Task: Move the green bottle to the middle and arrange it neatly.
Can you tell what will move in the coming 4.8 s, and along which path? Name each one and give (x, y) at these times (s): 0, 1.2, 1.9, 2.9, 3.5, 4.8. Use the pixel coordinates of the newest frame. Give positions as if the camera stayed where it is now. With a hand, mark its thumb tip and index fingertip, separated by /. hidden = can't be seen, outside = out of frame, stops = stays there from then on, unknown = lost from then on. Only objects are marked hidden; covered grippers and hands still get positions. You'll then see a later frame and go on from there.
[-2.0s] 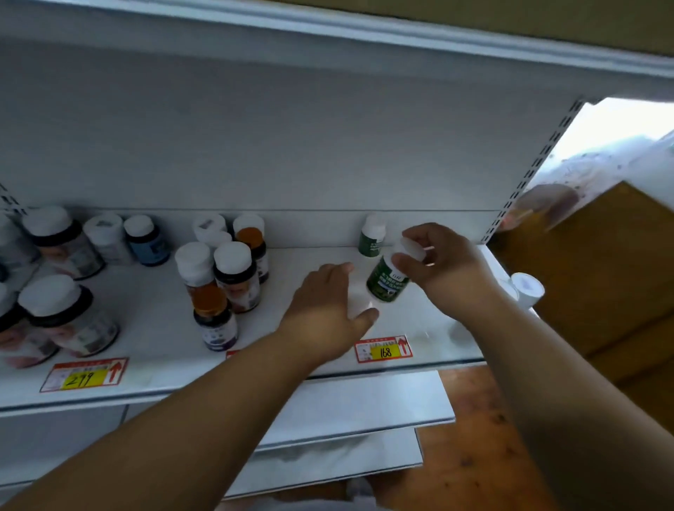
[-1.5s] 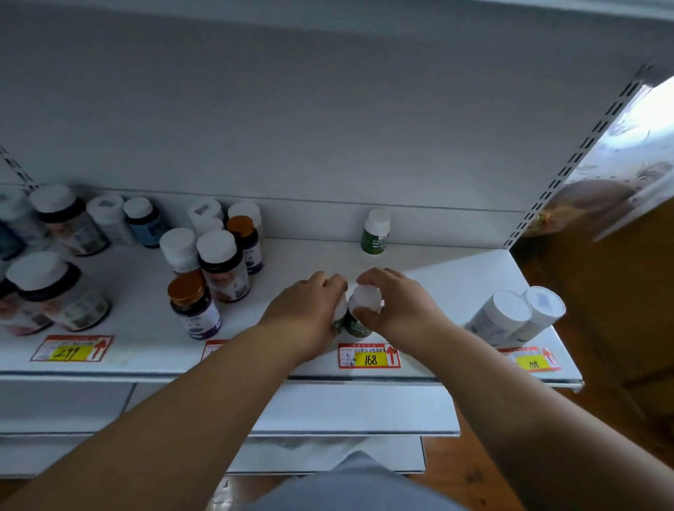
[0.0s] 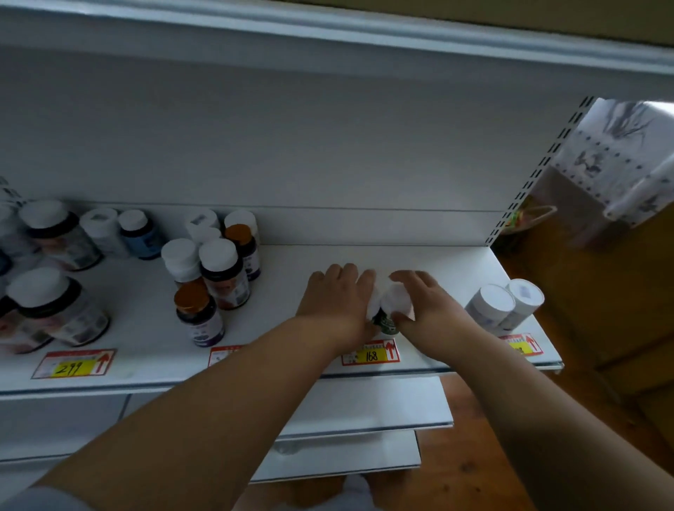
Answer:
large dark bottle with pink and white label: (224, 274) (232, 237) (115, 305) (101, 310) stops
red-labelled bottle with white cap: (182, 262) hidden hidden (114, 272) (26, 233) outside
left hand: (380, 316)/(370, 268) (206, 287)/(187, 247) (110, 342)/(91, 296) (55, 327)/(64, 267) (39, 280)/(59, 210) outside
right hand: (392, 311)/(390, 274) (206, 188)/(235, 181) (72, 288)/(100, 239) (120, 225)/(143, 217) (76, 181)/(101, 174) outside

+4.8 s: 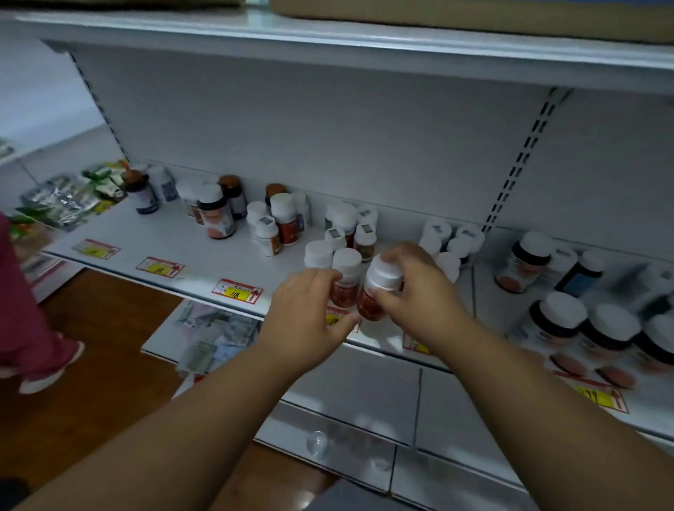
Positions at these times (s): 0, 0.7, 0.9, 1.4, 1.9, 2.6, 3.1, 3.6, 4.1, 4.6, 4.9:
red-labelled bottle with white cap: (379, 288) (364, 284) (365, 284) (368, 284) stops
left hand: (357, 316)/(340, 281) (337, 297)/(341, 250) (339, 299)/(343, 252) (413, 302)/(412, 266) outside outside outside outside outside outside outside
right hand: (373, 287)/(381, 259) (359, 283)/(366, 260) (358, 284)/(366, 256) (445, 277)/(456, 248) outside outside outside outside outside outside outside

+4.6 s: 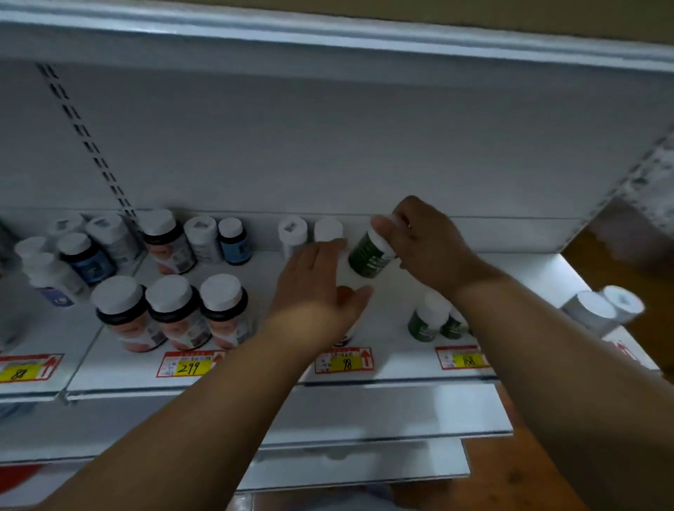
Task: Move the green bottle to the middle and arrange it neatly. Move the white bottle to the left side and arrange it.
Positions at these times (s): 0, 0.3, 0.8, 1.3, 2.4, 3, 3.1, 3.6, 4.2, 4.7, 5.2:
green bottle with white cap: (374, 250) (444, 255) (433, 277) hidden (418, 294) (418, 294) (418, 294) (418, 294) hidden hidden hidden
white bottle with white and gold label: (329, 232) (329, 232) (329, 232) (329, 232) (364, 245) (462, 276) (460, 274) (306, 373) outside outside outside
left hand: (367, 284)/(344, 238) (438, 281)/(422, 243) (443, 325)/(427, 299) (449, 319)/(427, 291) (357, 273)/(342, 240) (496, 310)/(459, 256) (495, 313)/(450, 264) (345, 477)/(279, 411) outside outside outside
right hand: (375, 217)/(394, 231) (450, 220)/(449, 224) (422, 288)/(424, 271) (417, 261)/(412, 257) (380, 227)/(373, 221) (492, 249)/(484, 234) (485, 246)/(478, 234) (309, 385)/(292, 368) outside outside outside

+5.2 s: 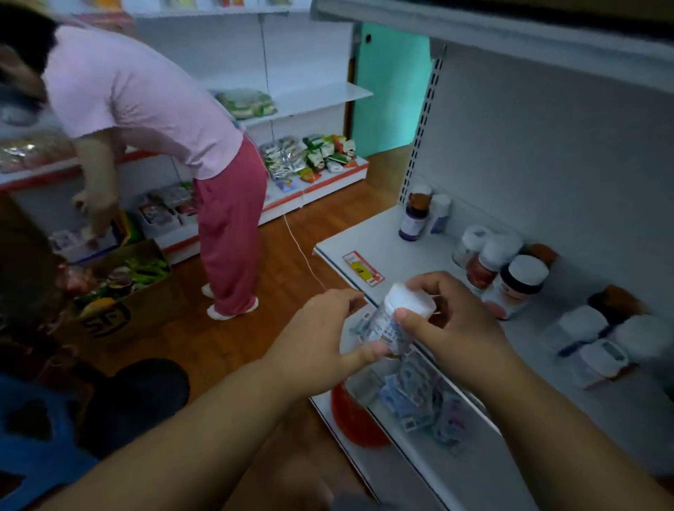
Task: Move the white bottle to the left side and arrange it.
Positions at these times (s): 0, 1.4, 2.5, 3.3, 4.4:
left hand: (388, 344)/(366, 290) (357, 227)/(373, 206) unknown
right hand: (401, 311)/(406, 284) (380, 236)/(403, 214) unknown

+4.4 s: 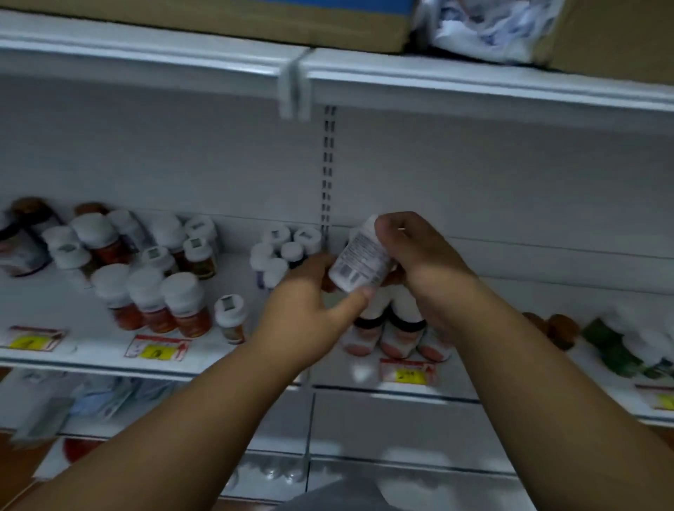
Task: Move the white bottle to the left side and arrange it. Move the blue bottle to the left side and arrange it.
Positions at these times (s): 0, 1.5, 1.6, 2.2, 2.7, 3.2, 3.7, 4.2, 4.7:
white bottle with sticker on cap: (361, 256) outside outside outside outside hidden hidden hidden hidden
left hand: (371, 289)/(355, 270) outside outside outside outside outside outside (228, 385)/(259, 352) (380, 285)/(382, 256)
right hand: (376, 221)/(370, 232) outside outside outside outside outside outside (215, 386)/(227, 366) (411, 252)/(423, 232)

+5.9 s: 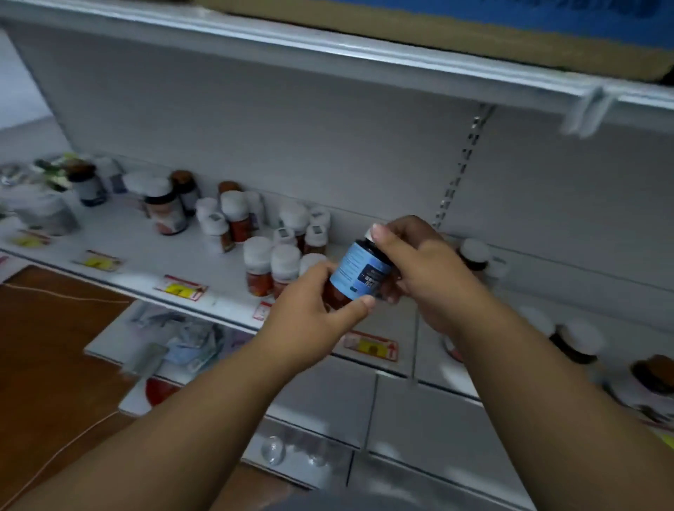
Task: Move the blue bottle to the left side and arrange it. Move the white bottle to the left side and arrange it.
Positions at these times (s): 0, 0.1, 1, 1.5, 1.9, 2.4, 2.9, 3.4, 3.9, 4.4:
blue-labelled dark bottle with white cap: (361, 267) (295, 281) (120, 235) (109, 240) (108, 236) (98, 232) (98, 232) hidden hidden hidden
white bottle with sticker on cap: (490, 269) (490, 269) (490, 269) (490, 269) (490, 269) (490, 269) (490, 269) (490, 269) (489, 271) (511, 259)
left hand: (372, 303)/(353, 283) (288, 312)/(287, 292) (89, 254)/(80, 229) (80, 257)/(88, 228) (80, 252)/(88, 225) (64, 267)/(71, 232) (251, 372)/(271, 316) (429, 326)/(442, 282) (479, 284)/(471, 251) (515, 278)/(486, 240)
right hand: (368, 228)/(374, 244) (281, 245)/(285, 252) (81, 219)/(94, 201) (76, 237)/(93, 204) (76, 235)/(95, 203) (78, 233)/(105, 200) (278, 351)/(306, 327) (466, 306)/(482, 294) (493, 271)/(500, 259) (523, 244)/(527, 241)

